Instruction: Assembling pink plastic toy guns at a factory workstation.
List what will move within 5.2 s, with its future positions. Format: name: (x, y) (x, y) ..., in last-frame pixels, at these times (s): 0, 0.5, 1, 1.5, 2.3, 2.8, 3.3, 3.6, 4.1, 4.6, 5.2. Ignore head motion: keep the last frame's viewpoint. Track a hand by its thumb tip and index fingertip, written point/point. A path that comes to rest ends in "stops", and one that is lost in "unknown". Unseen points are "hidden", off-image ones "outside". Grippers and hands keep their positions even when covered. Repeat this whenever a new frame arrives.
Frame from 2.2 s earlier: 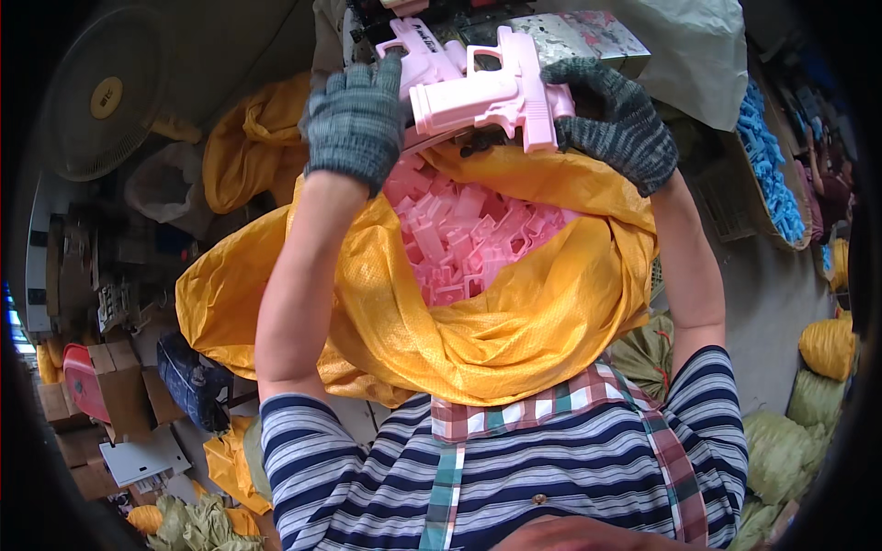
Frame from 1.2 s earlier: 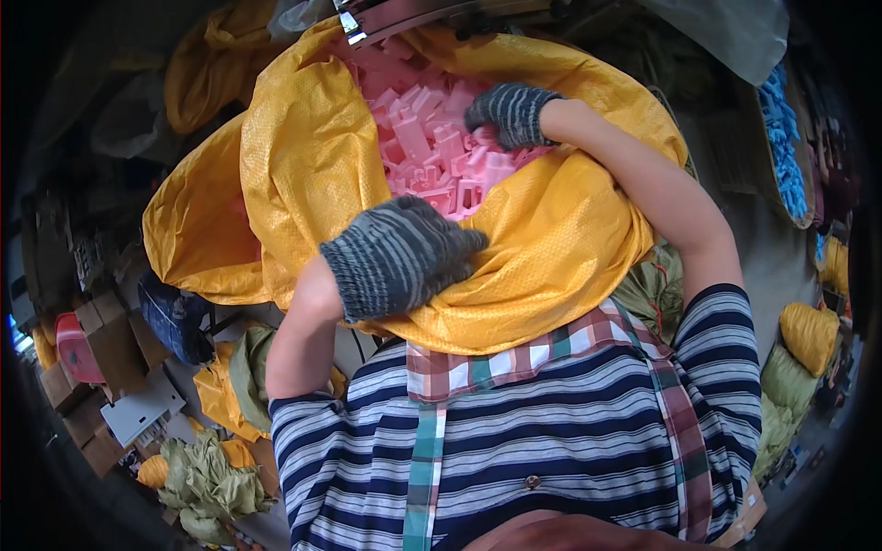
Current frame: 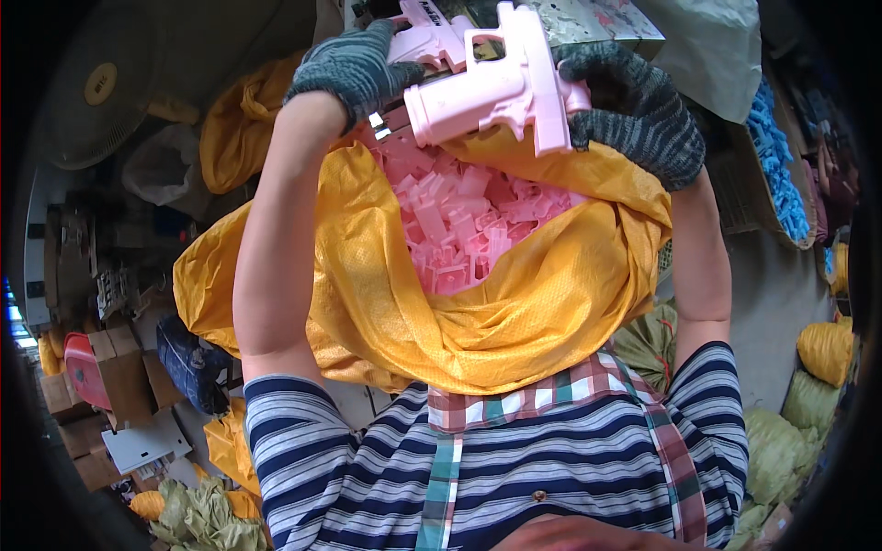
pink toy gun: (430, 39) (240, 232) hidden hidden hidden hidden hidden hidden hidden hidden hidden
pink toy gun: (513, 85) (431, 48) hidden hidden (419, 50) (321, 120) hidden hidden hidden hidden hidden
pink toy gun: hidden hidden hidden (463, 166) (489, 111) (468, 55) (395, 82) (395, 82) (395, 82) (395, 82) (430, 41)
pink toy gun: hidden hidden hidden hidden hidden hidden hidden hidden hidden (425, 168) (500, 104)
left hand: (418, 85)/(393, 35) (248, 260)/(205, 239) (461, 322)/(447, 299) (455, 245)/(449, 210) (377, 78)/(349, 42) (306, 172)/(275, 132) (411, 248)/(394, 185) (501, 345)/(526, 311) (498, 341)/(520, 297) (393, 189)/(421, 178) (420, 70)/(392, 33)
right hand: (572, 133)/(557, 80) (481, 40)/(463, 15) (440, 209)/(422, 172) (518, 165)/(498, 131) (554, 133)/(540, 90) (519, 80)/(501, 37) (495, 198)/(485, 185) (573, 168)/(563, 143) (545, 189)/(518, 175) (474, 289)/(431, 276) (558, 150)/(543, 87)

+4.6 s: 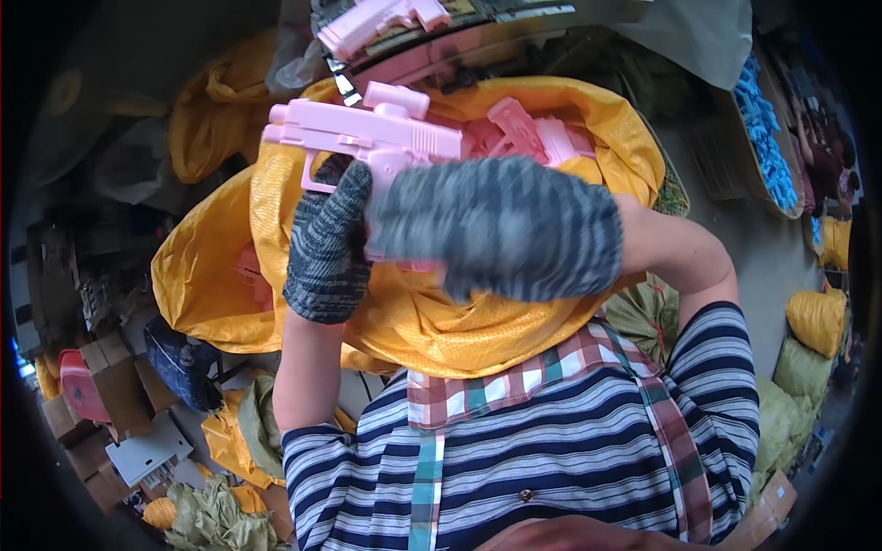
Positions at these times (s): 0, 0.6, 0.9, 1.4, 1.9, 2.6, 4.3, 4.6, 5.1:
pink toy gun: (386, 17) (377, 11) (255, 90) hidden hidden hidden hidden hidden hidden
pink toy gun: (379, 141) (454, 65) (414, 23) (371, 21) (371, 21) (371, 21) hidden hidden hidden
pink toy gun: hidden hidden hidden hidden hidden (379, 155) (354, 36) stops
left hand: (347, 167)/(377, 152) (369, 42)/(338, 9) (259, 146)/(212, 110) (415, 239)/(404, 173) (465, 296)/(476, 255) (332, 154)/(344, 117) (465, 293)/(483, 243) (422, 175)/(421, 154) (326, 130)/(334, 104)
right hand: (443, 264)/(392, 255) (522, 106)/(499, 43) (470, 40)/outside (477, 120)/(451, 98) (478, 125)/(467, 120) (469, 164)/(437, 128) (513, 172)/(512, 147) (410, 203)/(379, 170) (488, 126)/(458, 72)

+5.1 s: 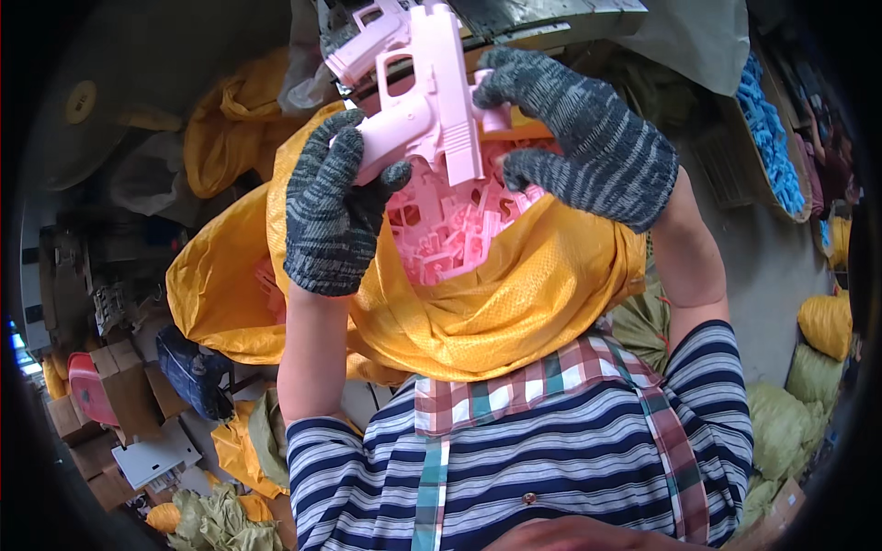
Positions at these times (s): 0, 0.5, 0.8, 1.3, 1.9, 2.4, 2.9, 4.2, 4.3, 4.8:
pink toy gun: (375, 37) (392, 12) (231, 183) hidden hidden hidden hidden hidden hidden hidden
pink toy gun: (431, 107) (468, 47) (405, 32) (372, 50) (372, 50) (372, 50) (372, 50) (404, 18) (401, 20) (228, 229)
pink toy gun: hidden hidden hidden hidden (505, 136) (489, 266) (463, 208) (487, 52) (485, 52) (408, 28)
left hand: (352, 138)/(360, 113) (363, 63)/(352, 3) (235, 225)/(188, 195) (454, 304)/(484, 260) (500, 230)/(500, 164) (480, 202)/(490, 190) (412, 147)/(410, 122) (363, 15)/outside (371, 28)/(352, 3) (224, 252)/(177, 226)
right hand: (508, 141)/(481, 88) (530, 95)/(523, 33) (460, 36)/(430, 5) (572, 170)/(552, 154) (537, 120)/(532, 106) (471, 73)/(442, 35) (512, 205)/(484, 162) (546, 93)/(534, 41) (546, 92)/(534, 38) (442, 14)/outside

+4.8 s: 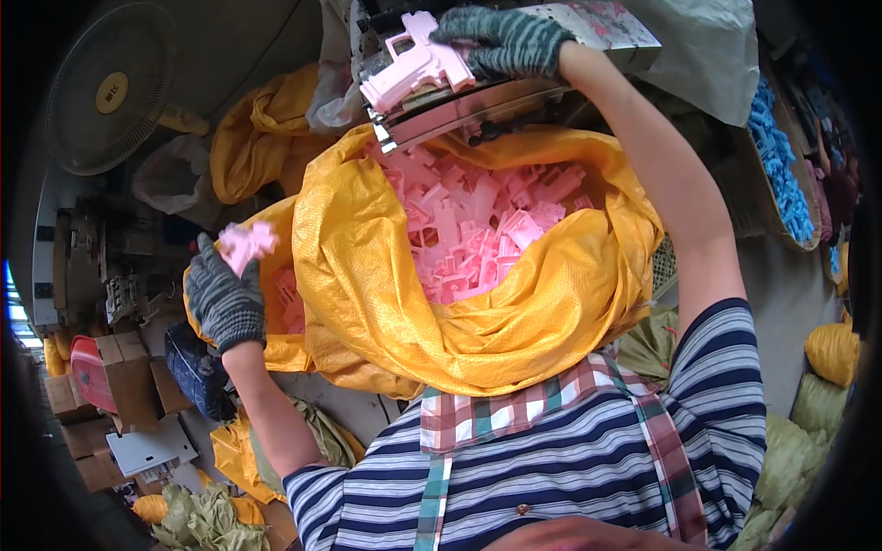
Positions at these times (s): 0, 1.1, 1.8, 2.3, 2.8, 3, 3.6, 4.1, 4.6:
pink toy gun: (426, 63) (387, 86) (387, 86) (387, 86) (292, 124) (267, 233) hidden hidden hidden
pink toy gun: hidden hidden (438, 172) (460, 97) (450, 70) (428, 60) (380, 101) (380, 101) (411, 57)
pink toy gun: hidden hidden hidden hidden hidden hidden hidden (461, 198) (496, 98)
left hand: (244, 266)/(199, 237) (523, 403)/(543, 379) (403, 259)/(373, 174) (420, 126)/(402, 78) (293, 172)/(252, 146) (264, 225)/(226, 189) (468, 301)/(470, 259) (473, 239)/(458, 186) (397, 93)/(372, 43)
right hand: (458, 49)/(437, 26) (583, 228)/(578, 204) (519, 127)/(509, 83) (518, 140)/(508, 76) (502, 86)/(482, 46) (469, 52)/(445, 26) (470, 183)/(434, 157) (491, 198)/(453, 157) (564, 129)/(547, 75)

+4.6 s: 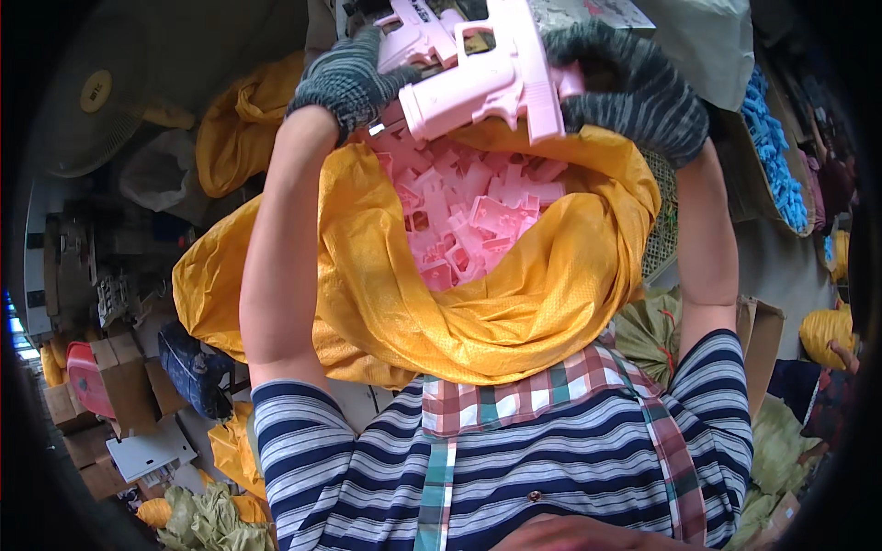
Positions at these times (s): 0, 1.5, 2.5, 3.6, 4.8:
pink toy gun: (503, 76) hidden (340, 70) hidden hidden
pink toy gun: hidden (432, 144) (467, 56) (377, 73) (393, 41)
pink toy gun: hidden hidden hidden (496, 173) (496, 50)
left hand: (402, 71)/(378, 21) (408, 187)/(428, 153) (336, 117)/(307, 76) (490, 298)/(489, 259) (366, 101)/(340, 58)
right hand: (571, 108)/(554, 55) (482, 214)/(444, 194) (529, 81)/(516, 31) (530, 175)/(507, 150) (538, 74)/(528, 33)

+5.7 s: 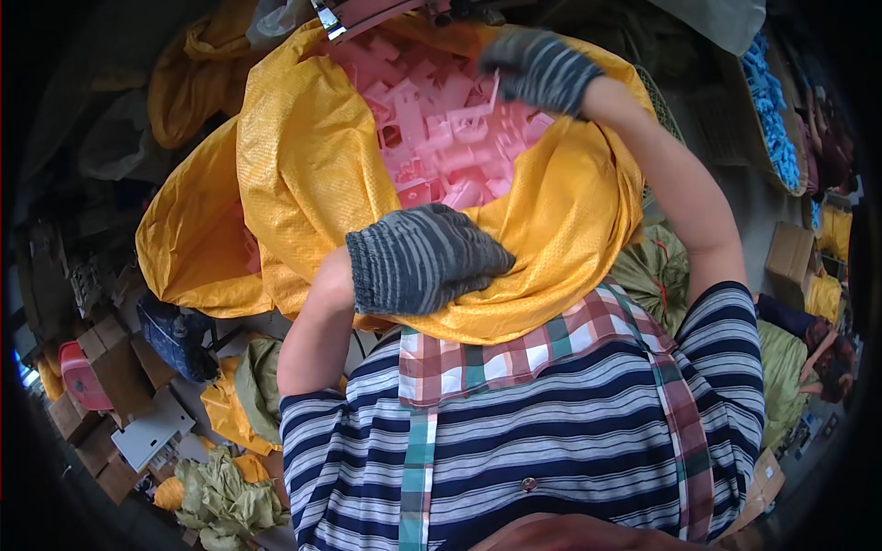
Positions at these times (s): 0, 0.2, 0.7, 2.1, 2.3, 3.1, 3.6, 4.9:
pink toy gun: hidden (418, 37) (395, 73) outside outside outside outside hidden
pink toy gun: hidden hidden hidden hidden (506, 162) (400, 124) outside hidden
left hand: (472, 290)/(504, 256) (444, 148)/(446, 109) (325, 99)/(345, 69) (455, 202)/(461, 136) (480, 284)/(505, 249) (321, 89)/(342, 76) outside (421, 120)/(408, 49)
right hand: (492, 84)/(476, 61) (512, 75)/(492, 36) (489, 102)/(469, 58) (496, 122)/(476, 95) (532, 169)/(491, 144) (486, 119)/(439, 59) (552, 6)/outside (494, 41)/(457, 14)

